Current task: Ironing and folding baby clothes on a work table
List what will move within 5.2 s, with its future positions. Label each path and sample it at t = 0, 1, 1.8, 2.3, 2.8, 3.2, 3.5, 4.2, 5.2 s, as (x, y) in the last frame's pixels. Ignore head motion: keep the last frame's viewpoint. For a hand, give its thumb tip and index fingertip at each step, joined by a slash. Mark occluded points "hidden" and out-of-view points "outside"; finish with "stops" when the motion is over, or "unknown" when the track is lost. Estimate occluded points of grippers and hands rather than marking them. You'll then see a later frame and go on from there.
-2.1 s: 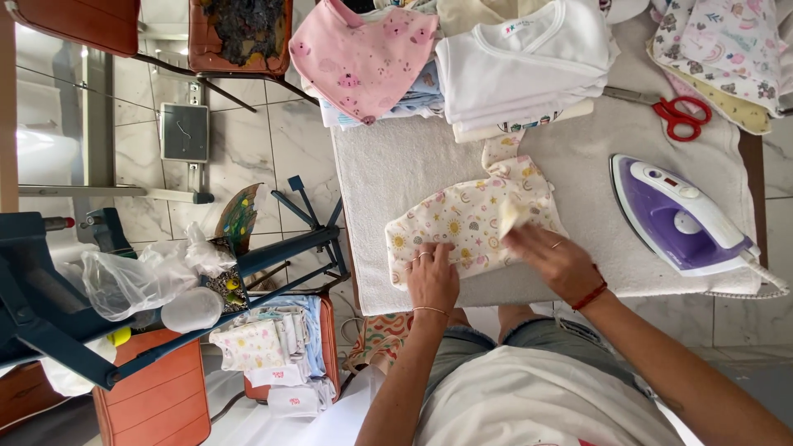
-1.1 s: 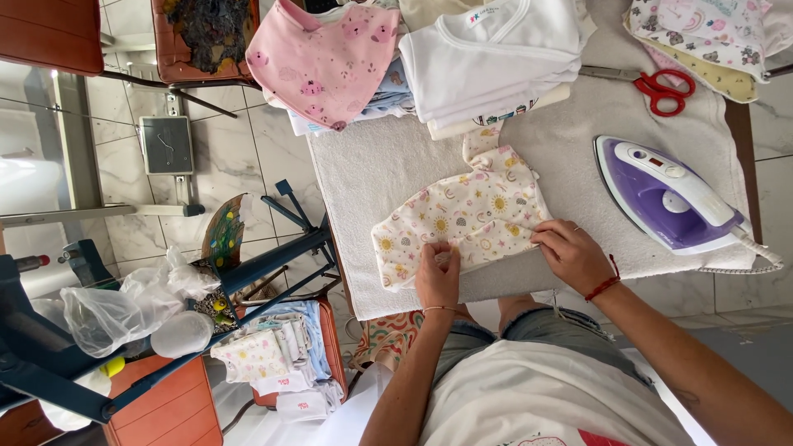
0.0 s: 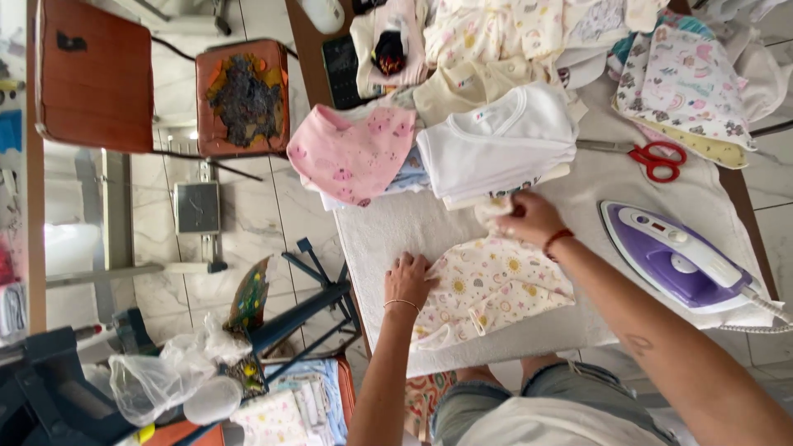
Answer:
cream patterned baby bodysuit: (491, 285) (471, 296) (481, 297) (530, 286) (513, 290) (491, 275) (474, 293) stops
left hand: (434, 283)/(424, 271) (520, 315)/(501, 297) (417, 321)/(399, 329) (541, 314)/(531, 292) (507, 302)/(468, 281) (527, 299)/(516, 291) (497, 327)/(500, 321) (425, 282)/(425, 291) (447, 319)/(431, 311)
right hand: (493, 228)/(509, 215) (539, 294)/(522, 283) (468, 313)/(460, 293) (542, 252)/(532, 261) (532, 294)/(519, 256) (531, 242)/(503, 251) (527, 269)/(525, 259) (483, 259)/(492, 254) (514, 299)/(521, 297)

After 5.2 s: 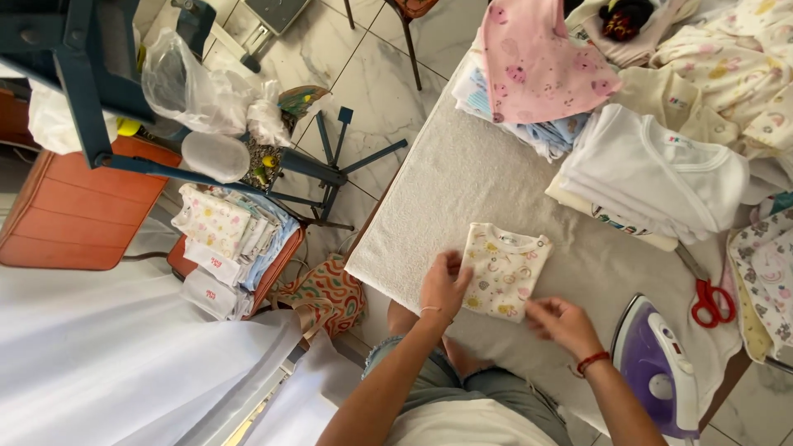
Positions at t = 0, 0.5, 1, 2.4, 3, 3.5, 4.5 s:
cream patterned baby bodysuit: (503, 271) (464, 286) (156, 247) hidden hidden hidden (220, 217)
cream patterned baby bodysuit: hidden hidden hidden outside outside outside (525, 267)
left hand: (469, 268)/(457, 252) (448, 274)/(448, 259) (139, 247)/(150, 251) (480, 265)/(485, 261) (465, 302)/(467, 297) (770, 340)/outside (476, 181)/(480, 180)
right hand: (529, 301)/(531, 304) (497, 325)/(494, 310) (196, 241)/(217, 227) outside/(791, 197) outside outside (436, 376)/(435, 359)

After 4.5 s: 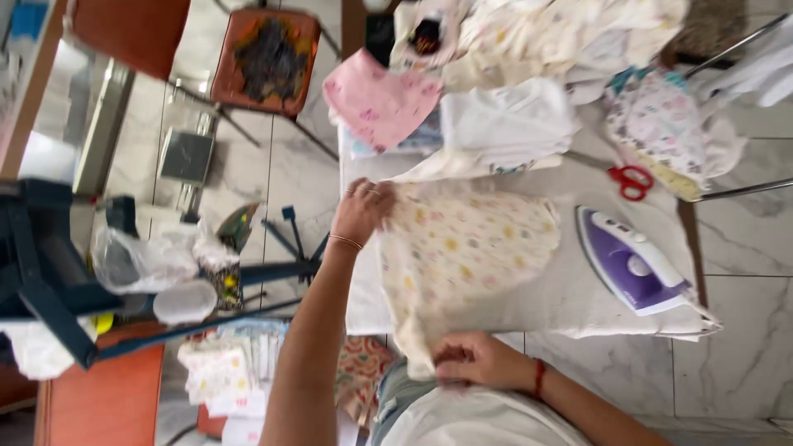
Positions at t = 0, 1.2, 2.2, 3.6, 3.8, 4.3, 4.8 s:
cream patterned baby bodysuit: (461, 248) (442, 241) (453, 263) (446, 260) stops
left hand: (390, 209)/(392, 206) (383, 305)/(381, 316) (383, 235)/(370, 228) (514, 274)/(515, 277) (516, 272)/(514, 273) (509, 273)/(501, 269) (547, 306)/(545, 291)
right hand: (445, 376)/(438, 364) (491, 275)/(490, 241) (490, 237)/(502, 231) (555, 244)/(541, 243) (549, 243)/(537, 242) (534, 232)/(528, 233) (557, 226)/(541, 236)

